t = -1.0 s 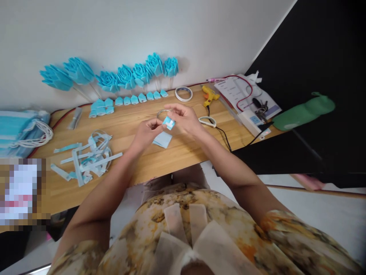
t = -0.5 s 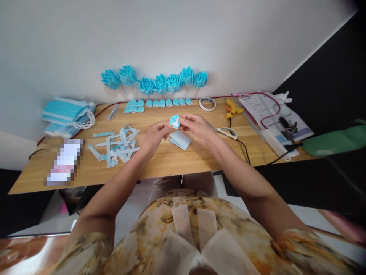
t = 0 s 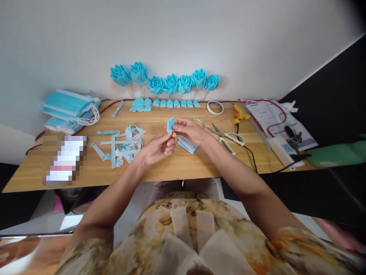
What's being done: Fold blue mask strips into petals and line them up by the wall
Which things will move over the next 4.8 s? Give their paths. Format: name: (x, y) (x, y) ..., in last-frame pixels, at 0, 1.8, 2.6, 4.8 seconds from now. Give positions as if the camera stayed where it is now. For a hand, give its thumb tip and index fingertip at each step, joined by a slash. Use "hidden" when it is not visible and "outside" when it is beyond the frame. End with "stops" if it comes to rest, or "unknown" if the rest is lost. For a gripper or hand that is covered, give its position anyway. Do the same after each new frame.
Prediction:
folded blue mask petal: (170, 125) (158, 108) stops
blue and white mask strip: (188, 144) (188, 144) (188, 144) (193, 136)
left hand: (174, 131)/(174, 137) (155, 110)/(149, 108) (153, 102)/(152, 104) (206, 188)/(208, 184)
right hand: (172, 127)/(171, 129) (202, 148)/(198, 152) (200, 149)/(197, 153) (199, 141)/(197, 141)

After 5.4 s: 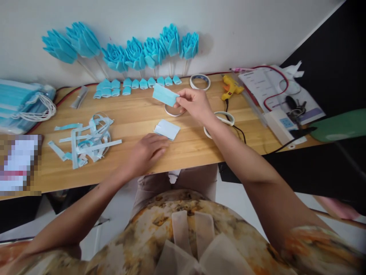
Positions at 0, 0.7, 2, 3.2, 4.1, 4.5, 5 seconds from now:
blue and white mask strip: (165, 95) (157, 103) (156, 103) (161, 108) (163, 108) (164, 108) (165, 102)
left hand: (168, 148)/(173, 148) (160, 107)/(163, 100) (161, 107)/(164, 103) (165, 113)/(163, 102) (164, 113)/(160, 100) (163, 113)/(159, 100) (163, 103)/(163, 103)
right hand: (173, 97)/(174, 99) (180, 106)/(169, 102) (167, 109)/(166, 101) (165, 109)/(165, 96) (166, 106)/(171, 113) (163, 118)/(160, 104) (167, 113)/(164, 98)

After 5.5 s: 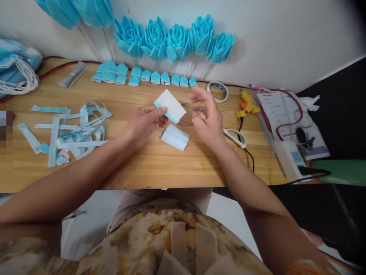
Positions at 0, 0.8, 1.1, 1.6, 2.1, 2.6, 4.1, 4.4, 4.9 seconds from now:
left hand: (167, 108)/(168, 115) (173, 113)/(171, 118) (173, 113)/(171, 120) (173, 114)/(171, 120) (175, 111)/(171, 117) (175, 112)/(171, 120) (175, 112)/(173, 124) (174, 112)/(170, 126) (170, 111)/(168, 124)
right hand: (188, 112)/(188, 90) (176, 124)/(170, 124) (176, 124)/(172, 124) (178, 120)/(177, 120) (174, 126)/(168, 118) (176, 124)/(171, 122) (180, 114)/(180, 102) (178, 117)/(179, 104) (175, 124)/(179, 97)

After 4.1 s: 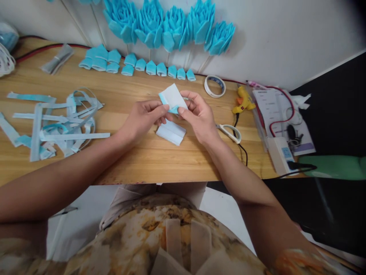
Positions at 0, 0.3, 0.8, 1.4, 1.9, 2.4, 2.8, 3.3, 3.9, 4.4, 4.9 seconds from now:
left hand: (172, 105)/(169, 117) (170, 105)/(166, 119) (166, 104)/(164, 117) (168, 102)/(164, 118) (167, 104)/(167, 111) (164, 97)/(166, 103) (166, 99)/(167, 101) (172, 104)/(171, 108) (168, 100)/(169, 102) (171, 102)/(170, 107) (172, 109)/(172, 108)
right hand: (177, 107)/(177, 95) (175, 109)/(175, 96) (171, 117)/(176, 88) (171, 118)/(164, 111) (171, 117)/(167, 118) (172, 116)/(167, 118) (171, 115)/(167, 118) (177, 109)/(179, 86) (189, 108)/(178, 88) (174, 116)/(168, 118) (174, 114)/(172, 116)

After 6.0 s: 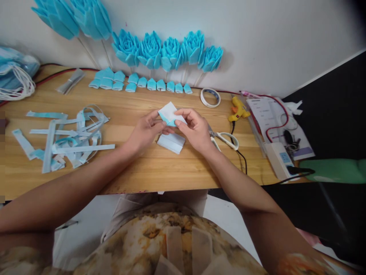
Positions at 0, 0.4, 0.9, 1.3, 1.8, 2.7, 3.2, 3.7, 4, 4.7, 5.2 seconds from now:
blue and white mask strip: (170, 115) (169, 115) (172, 114) (173, 115) (176, 119) (172, 130) (171, 130) (172, 128) (172, 127) (171, 128) (170, 119)
left hand: (172, 123)/(172, 116) (171, 123)/(173, 116) (172, 120)/(171, 110) (172, 120)/(167, 127) (171, 121)/(170, 127) (172, 122)/(167, 135) (171, 120)/(165, 133) (168, 118)/(165, 132) (169, 117)/(165, 133) (172, 119)/(167, 128) (165, 112)/(164, 121)
right hand: (175, 122)/(174, 115) (175, 122)/(175, 122) (175, 120)/(175, 110) (172, 122)/(175, 104) (171, 123)/(176, 101) (177, 123)/(172, 123) (180, 124)/(170, 125) (177, 118)/(176, 126) (172, 123)/(176, 126) (174, 121)/(175, 123) (173, 124)/(174, 128)

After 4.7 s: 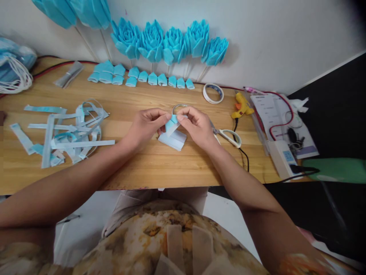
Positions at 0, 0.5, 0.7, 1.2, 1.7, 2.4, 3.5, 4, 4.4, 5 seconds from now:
blue and white mask strip: (173, 124) (171, 115) (172, 114) (173, 116) (173, 115) (174, 117) (176, 119) (173, 116) stops
left hand: (173, 115)/(169, 124) (167, 107)/(165, 117) (170, 107)/(167, 117) (173, 110)/(169, 119) (171, 109)/(167, 120) (172, 111)/(167, 123) (176, 116)/(169, 125) (173, 109)/(164, 122) (172, 108)/(165, 120) (174, 114)/(166, 123)
right hand: (175, 117)/(177, 119) (175, 120)/(176, 124) (170, 123)/(175, 121) (175, 121)/(180, 126) (176, 121)/(178, 123) (171, 118)/(175, 122) (171, 119)/(175, 124) (183, 110)/(181, 105) (182, 107)/(177, 114) (180, 115)/(178, 113)

